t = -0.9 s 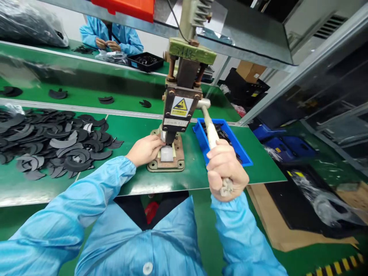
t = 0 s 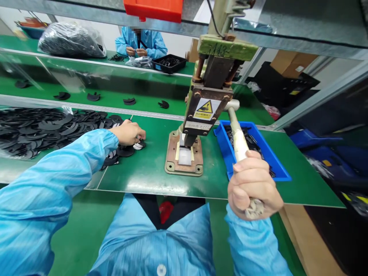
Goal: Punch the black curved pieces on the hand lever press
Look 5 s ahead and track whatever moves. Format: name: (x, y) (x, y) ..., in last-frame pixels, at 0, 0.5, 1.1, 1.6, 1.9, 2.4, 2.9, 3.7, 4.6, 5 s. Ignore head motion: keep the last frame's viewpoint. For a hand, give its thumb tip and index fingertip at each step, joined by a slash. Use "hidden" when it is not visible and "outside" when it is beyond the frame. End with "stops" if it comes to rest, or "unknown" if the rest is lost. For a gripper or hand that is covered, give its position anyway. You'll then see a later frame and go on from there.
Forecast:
black curved piece: (139, 143) (156, 145) (171, 144) (180, 149) (180, 149) (180, 150) (184, 150) stops
black curved piece: hidden hidden hidden hidden hidden hidden (132, 151) (147, 143) (175, 144) (176, 143)
left hand: (138, 140)/(142, 140) (152, 145)/(153, 145) (173, 145)/(166, 145) (186, 145)/(177, 147) (185, 144)/(176, 145) (187, 148)/(183, 146) (133, 158)/(136, 153) (142, 148)/(148, 141) (181, 145)/(177, 146) (182, 144)/(177, 144)
right hand: (233, 187)/(236, 191) (233, 186)/(236, 191) (234, 188)/(235, 192) (235, 191)/(234, 193) (237, 193)/(235, 194) (238, 191)/(237, 193) (234, 186)/(235, 191) (234, 186)/(236, 191) stops

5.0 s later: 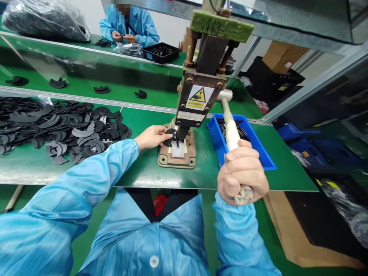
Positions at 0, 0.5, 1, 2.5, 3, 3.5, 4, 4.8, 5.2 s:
cloth-wrapped press lever: (233, 136) (232, 135) (233, 137) (346, 62) stops
black curved piece: (178, 143) (178, 143) (178, 143) (173, 173) (166, 174) (165, 179) (157, 124) (157, 94) (157, 94)
black curved piece: (169, 136) (170, 137) (170, 137) (165, 169) (167, 163) (165, 164) (155, 121) hidden hidden
left hand: (175, 137)/(170, 137) (176, 137)/(166, 138) (176, 138)/(166, 138) (175, 167)/(164, 170) (168, 167)/(161, 163) (170, 168)/(166, 165) (159, 118)/(154, 118) (150, 163)/(152, 157) (144, 164)/(142, 159)
right hand: (227, 177)/(228, 180) (227, 177)/(229, 181) (231, 176)/(229, 182) (172, 169)/(173, 167) (174, 174)/(171, 170) (175, 175)/(173, 171) (190, 184)/(186, 177) (232, 157)/(233, 153) (242, 149)/(240, 147)

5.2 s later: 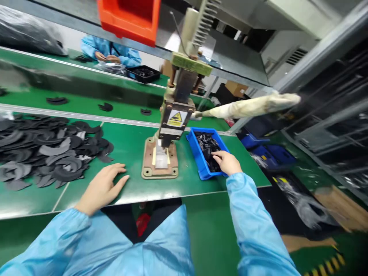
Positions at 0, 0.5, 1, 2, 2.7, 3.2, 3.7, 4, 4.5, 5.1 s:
cloth-wrapped press lever: (247, 107) (247, 107) (247, 107) (244, 114) (202, 143) stops
small black strip: (213, 156) (180, 183) (160, 195) (159, 149) hidden hidden hidden hidden hidden hidden
black curved piece: hidden hidden hidden hidden hidden (115, 148) (130, 152) (154, 149) (157, 148) (159, 153)
left hand: (128, 177)/(126, 172) (150, 192)/(153, 180) (153, 200)/(155, 192) (157, 152)/(159, 152) (116, 154)/(125, 150) (108, 156)/(108, 160) (140, 155)/(126, 156) (157, 151)/(149, 147) (163, 149)/(155, 147) (164, 150)/(159, 149)
right hand: (215, 156)/(213, 154) (178, 186)/(176, 180) (165, 196)/(159, 186) (270, 126)/(228, 109) (198, 170)/(201, 175) (200, 172)/(202, 176) stops

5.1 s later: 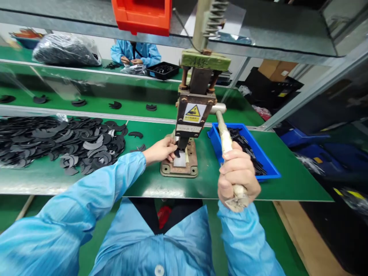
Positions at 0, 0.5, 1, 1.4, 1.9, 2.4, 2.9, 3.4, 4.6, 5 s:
cloth-wrapped press lever: (227, 142) (226, 143) (225, 142) (224, 144) (225, 143) (231, 141) (299, 89) stops
small black strip: hidden hidden hidden hidden hidden hidden (180, 166) (179, 185) hidden hidden
black curved piece: (177, 152) (179, 152) (179, 152) (179, 152) (179, 152) (179, 152) (176, 165) (171, 183) (157, 122) (163, 112)
black curved piece: (136, 134) (137, 134) (154, 137) (169, 146) (171, 146) (171, 147) (161, 167) (161, 181) (158, 121) hidden
left hand: (181, 148)/(176, 147) (136, 137)/(139, 132) (159, 137)/(153, 138) (176, 148)/(170, 146) (177, 148)/(170, 147) (178, 148)/(172, 149) (170, 162)/(162, 164) (176, 175)/(165, 177) (165, 125)/(160, 128) (151, 139)/(149, 137)
right hand: (221, 179)/(223, 181) (220, 176)/(223, 181) (219, 177)/(223, 181) (220, 178)/(223, 181) (220, 178)/(223, 181) (236, 166)/(238, 161) (177, 174)/(181, 162) (172, 181)/(171, 180) (205, 167)/(205, 162) (202, 167)/(201, 163)

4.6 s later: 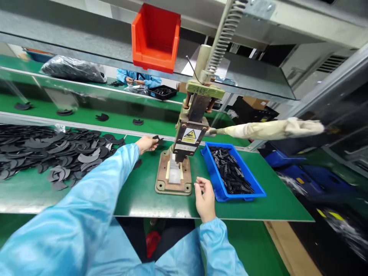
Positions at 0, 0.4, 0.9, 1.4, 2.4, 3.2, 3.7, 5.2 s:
cloth-wrapped press lever: (262, 130) (262, 130) (262, 130) (262, 130) (262, 130) (262, 130) (262, 138) (214, 160)
black curved piece: (157, 141) (146, 125) stops
black curved piece: (137, 163) (137, 163) (137, 163) (137, 163) (137, 163) (137, 163) (137, 163) (147, 162)
small black strip: hidden hidden hidden (222, 165) (200, 188) (176, 199) (173, 163) hidden
left hand: (161, 142)/(156, 144) (146, 154)/(145, 152) (134, 170)/(136, 166) (134, 169)/(132, 166) (161, 193)/(163, 182) (168, 202)/(171, 200) (167, 168)/(171, 167) (151, 167)/(145, 167)
right hand: (197, 185)/(197, 180) (195, 184)/(193, 181) (221, 174)/(222, 172) (218, 166)/(222, 166) (205, 187)/(205, 188) (187, 197)/(186, 199) (262, 141)/(259, 127) (210, 195)/(218, 200)

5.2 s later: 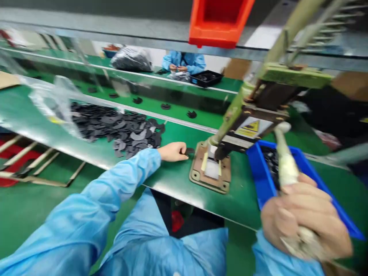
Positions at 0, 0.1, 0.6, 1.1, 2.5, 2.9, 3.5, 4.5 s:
cloth-wrapped press lever: (287, 167) (286, 168) (290, 172) (289, 170) hidden hidden (290, 172) outside
black curved piece: (189, 152) (195, 152) (211, 158) (210, 160) (213, 162) stops
black curved piece: hidden hidden hidden hidden (150, 151) (187, 168) (203, 158) (205, 156)
left hand: (189, 157)/(184, 156) (194, 157)/(188, 155) (215, 158)/(205, 158) (213, 159)/(209, 159) (152, 155)/(150, 155) (189, 166)/(185, 166) (209, 160)/(202, 159) (210, 159)/(204, 159)

